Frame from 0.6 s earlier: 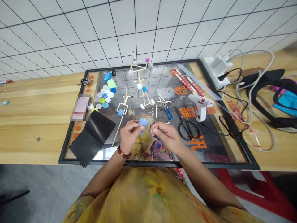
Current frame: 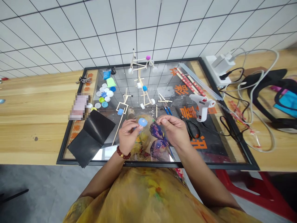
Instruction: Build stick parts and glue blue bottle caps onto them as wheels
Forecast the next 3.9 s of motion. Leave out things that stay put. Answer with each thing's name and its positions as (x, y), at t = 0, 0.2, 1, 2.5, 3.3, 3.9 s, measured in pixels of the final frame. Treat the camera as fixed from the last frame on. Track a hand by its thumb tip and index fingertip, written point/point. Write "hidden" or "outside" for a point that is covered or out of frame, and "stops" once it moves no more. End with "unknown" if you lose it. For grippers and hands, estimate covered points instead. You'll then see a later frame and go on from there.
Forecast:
stick axle with two blue bottle cap wheels: (142, 126) (142, 126) (143, 126) (153, 131) (146, 130) (146, 134)
left hand: (142, 126)/(141, 127) (143, 127)/(142, 127) (144, 128)/(143, 129) (156, 132)/(156, 132) (146, 130)/(149, 129) (131, 143)/(133, 140)
right hand: (160, 120)/(159, 122) (153, 123)/(150, 119) (165, 117)/(165, 122) (157, 129)/(154, 125) (176, 134)/(178, 136) (184, 145)/(184, 154)

